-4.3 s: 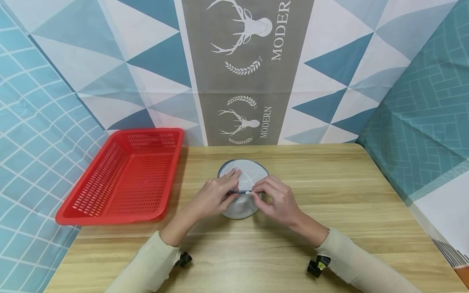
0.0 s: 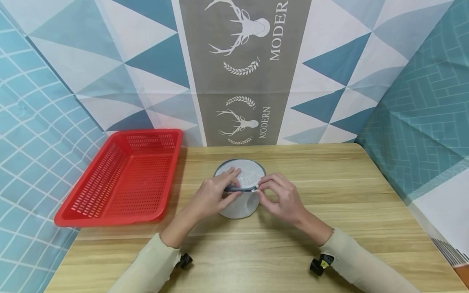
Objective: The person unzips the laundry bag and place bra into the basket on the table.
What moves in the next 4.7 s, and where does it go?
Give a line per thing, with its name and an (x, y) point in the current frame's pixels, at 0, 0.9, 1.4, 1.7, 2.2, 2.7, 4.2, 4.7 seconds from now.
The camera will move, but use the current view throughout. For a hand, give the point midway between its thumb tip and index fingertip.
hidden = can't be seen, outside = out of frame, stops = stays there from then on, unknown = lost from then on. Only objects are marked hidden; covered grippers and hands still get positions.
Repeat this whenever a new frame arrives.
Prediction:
left hand: (237, 186) (220, 174) (221, 182) (221, 188) (213, 178) (220, 179) (219, 185) (221, 193)
right hand: (256, 192) (245, 196) (252, 197) (260, 190) (258, 187) (249, 199) (249, 189) (254, 198)

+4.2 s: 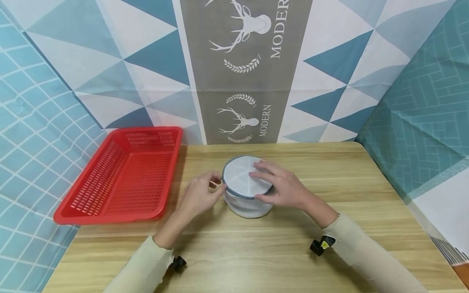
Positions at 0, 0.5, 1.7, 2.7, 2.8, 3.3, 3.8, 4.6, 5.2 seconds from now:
left hand: (219, 183) (221, 192) (224, 195) (224, 196) (224, 196) (224, 196) (225, 198) (226, 197) (223, 187)
right hand: (249, 187) (254, 197) (243, 188) (256, 148) (257, 144) (265, 133) (266, 142) (266, 156) (268, 150)

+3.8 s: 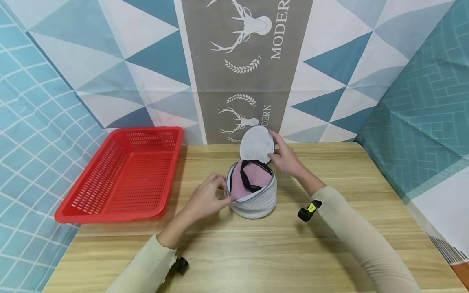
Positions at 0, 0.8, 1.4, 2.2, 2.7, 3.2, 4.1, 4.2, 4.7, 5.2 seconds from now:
left hand: (225, 197) (226, 196) (224, 187) (221, 173) (230, 166) (240, 171) (239, 177) stops
right hand: (266, 142) (267, 155) (268, 150) (273, 154) (276, 163) (273, 171) (266, 184) (266, 185) (266, 187) (266, 190)

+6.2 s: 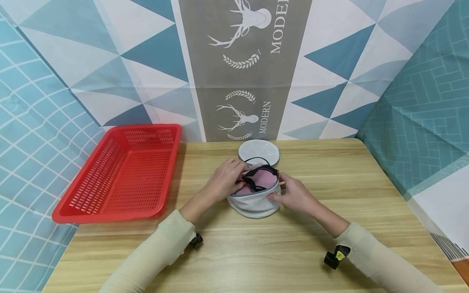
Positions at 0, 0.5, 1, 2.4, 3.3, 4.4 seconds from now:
pink bra with black straps: (255, 178) (255, 178) (255, 177) (247, 171) (240, 163) (232, 154)
left hand: (242, 177) (245, 176) (239, 178) (232, 169) (222, 161) (212, 150)

